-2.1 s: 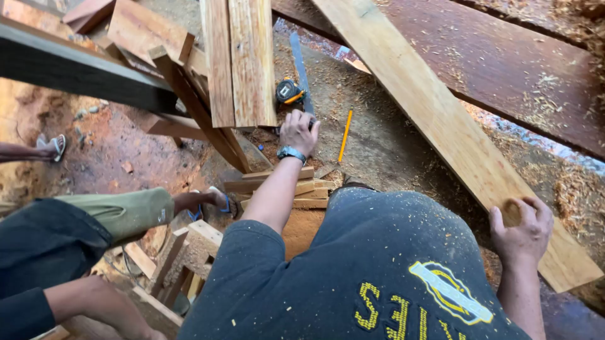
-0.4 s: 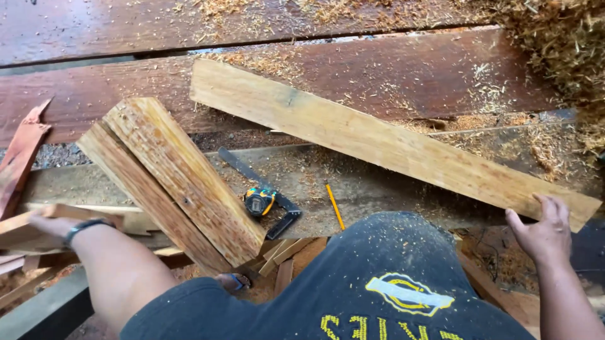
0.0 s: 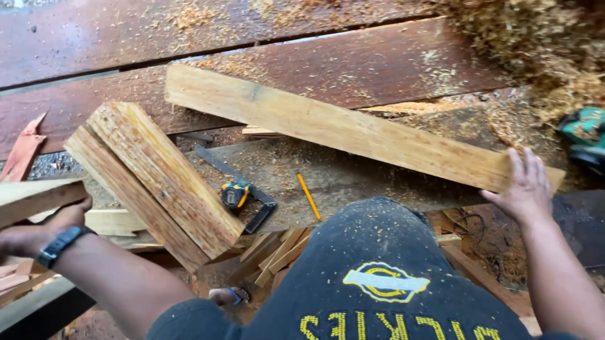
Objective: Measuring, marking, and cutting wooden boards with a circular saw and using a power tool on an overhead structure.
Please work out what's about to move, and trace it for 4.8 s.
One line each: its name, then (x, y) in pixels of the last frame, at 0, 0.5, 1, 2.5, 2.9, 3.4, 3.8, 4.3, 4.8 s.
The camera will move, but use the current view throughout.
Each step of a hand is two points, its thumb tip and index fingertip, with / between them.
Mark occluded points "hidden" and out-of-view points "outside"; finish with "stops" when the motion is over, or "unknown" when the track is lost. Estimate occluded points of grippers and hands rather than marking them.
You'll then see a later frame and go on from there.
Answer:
long pale wooden plank: (354, 131) (361, 129) (394, 95) (414, 136) (403, 133) (397, 124) (389, 123) stops
short reddish wooden block: (33, 200) (227, 204) (360, 212) (401, 159) (389, 157) (386, 134) (386, 134) (386, 134) (378, 129)
left hand: outside/(21, 204) (254, 294)/(243, 233) (373, 286)/(343, 247) (430, 206)/(395, 162) (420, 193)/(398, 176) (402, 179)/(368, 165) (360, 157)/(335, 129) (414, 161)/(406, 119) (410, 198)/(379, 163)
right hand: (481, 194)/(512, 150) (489, 191)/(500, 157) (550, 149)/(565, 102) (440, 187)/(451, 125) (428, 166)/(424, 126) (438, 156)/(438, 125) (438, 160)/(442, 117) (528, 175)/(550, 164) outside

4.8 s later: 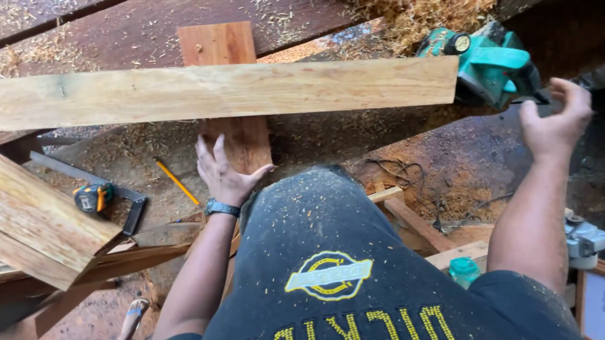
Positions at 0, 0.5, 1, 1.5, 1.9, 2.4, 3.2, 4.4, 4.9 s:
long pale wooden plank: (213, 92) (213, 92) (213, 92) (213, 92) (257, 95) (248, 90) (249, 92) (246, 85) (246, 85)
short reddish wooden block: (228, 99) (227, 97) (223, 97) (231, 99) (263, 100) stops
green electric planer: (482, 66) (489, 73) (570, 80) (537, 102) hidden hidden hidden hidden hidden
left hand: (270, 167)/(220, 136) (273, 149)/(215, 133) (269, 146)/(218, 132) (277, 156)/(222, 134) (304, 153)/(259, 134) (202, 135)/(174, 81) (172, 139)/(150, 78) (278, 224)/(301, 211) (332, 185)/(333, 181)
right hand: (532, 103)/(550, 85) (516, 84)/(523, 75) (586, 73)/(603, 82) (446, 74)/(477, 45) (341, 121)/(322, 59) (361, 104)/(351, 51) (337, 119)/(352, 75) (355, 234)/(365, 225) (451, 331)/outside

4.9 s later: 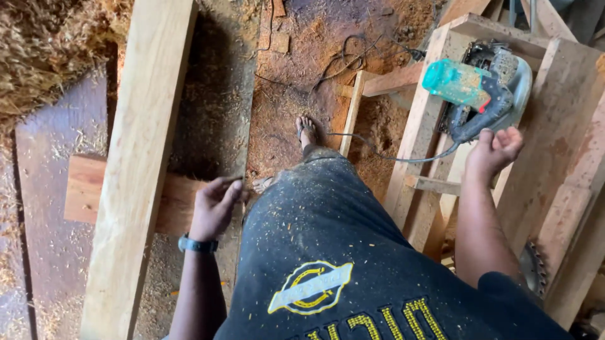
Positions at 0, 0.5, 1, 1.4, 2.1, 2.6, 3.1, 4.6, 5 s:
teal and grey circular saw: (480, 90) (482, 84) (486, 77) (347, 101) (191, 199) (198, 195) (191, 199) (80, 194) (93, 204)
left hand: (242, 185)/(245, 178) (282, 155)/(275, 148) (232, 159)/(226, 150) (120, 247)/(118, 240) (92, 306)/(87, 301) (77, 284)/(70, 282) (78, 287)/(69, 284) (150, 288)/(164, 281) (121, 321)/(125, 306)
right hand: (489, 132)/(507, 128) (482, 97)/(479, 98) (506, 76)/(509, 82) (362, 120)/(377, 111) (214, 231)/(209, 227) (224, 229)/(220, 225) (216, 233)/(211, 229) (120, 224)/(96, 220) (152, 249)/(122, 248)

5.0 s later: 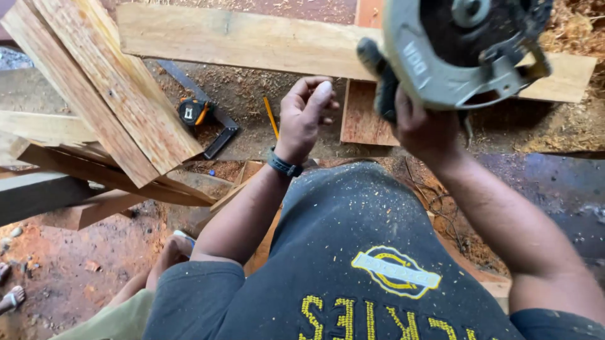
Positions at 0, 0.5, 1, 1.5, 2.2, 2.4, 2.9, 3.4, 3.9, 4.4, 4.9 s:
teal and grey circular saw: (458, 47) (443, 43) (446, 48) (448, 47) (449, 47) (451, 47) (457, 47) (468, 46) (434, 121) (423, 127) (427, 120)
left hand: (330, 84)/(333, 82) (412, 63)/(384, 20) (411, 64)/(387, 26) (417, 62)/(397, 20) (416, 62)/(394, 19) (417, 63)/(396, 21) (414, 66)/(385, 21) (318, 74)/(290, 4) (276, 75)/(283, 1) (276, 69)/(282, 0) (278, 70)/outside
right hand: (390, 100)/(404, 75) (414, 125)/(443, 105) (440, 121)/(452, 121) (527, 54)/(516, 62) (475, 80)/(525, 53) (509, 65)/(526, 53) (470, 115)/(493, 106) (414, 100)/(419, 73) (425, 155)/(426, 153) (410, 162)/(413, 158) (415, 146)/(414, 151)

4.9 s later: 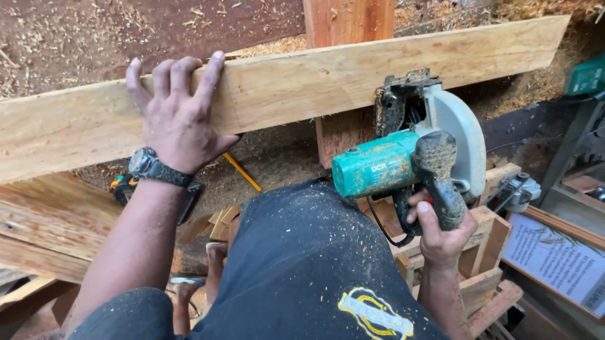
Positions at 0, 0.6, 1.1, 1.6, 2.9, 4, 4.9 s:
teal and grey circular saw: (421, 151) (429, 148) (447, 24) outside outside stops
black power cord with plug: (383, 229) (383, 229) (383, 229) (383, 229) (444, 91) (453, 151) (453, 142)
left hand: (240, 140)/(217, 53) (238, 143)/(218, 56) (242, 142)/(219, 58) (241, 144)/(220, 59) (361, 172)/(381, 111) (517, 205)/(551, 186) outside
right hand: (422, 201)/(420, 200) (441, 196)/(438, 194) (457, 75)/(474, 62) outside (435, 137)/(457, 123) (487, 188)/(481, 195) (495, 174)/(491, 174)

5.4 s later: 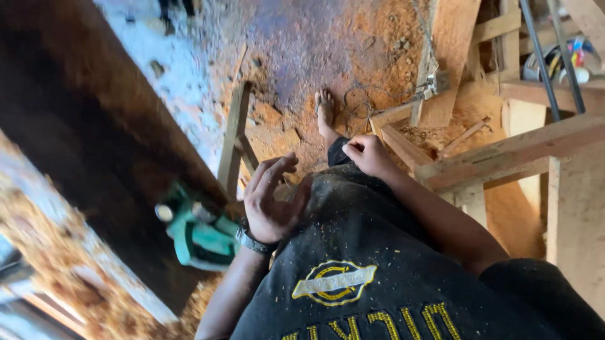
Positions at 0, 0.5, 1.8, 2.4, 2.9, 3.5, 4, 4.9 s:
black power cord with plug: (357, 144) (400, 120) (400, 99) (435, 89) (439, 93) (420, 95) (421, 91) (429, 88)
left hand: (312, 179)/(296, 157) (411, 48)/(414, 18) (351, 27)/(348, 17) (343, 24)/(346, 14) (342, 20)/(346, 12) (342, 20)/(345, 11) (341, 21)/(343, 11) (446, 35)/(459, 34)
right hand: (347, 147)/(349, 154) (393, 115)/(385, 123) (401, 103)/(400, 108) (433, 94)/(426, 96) (435, 96)/(439, 106) (415, 96)/(410, 101) (416, 93)/(412, 96) (419, 94)/(420, 90)

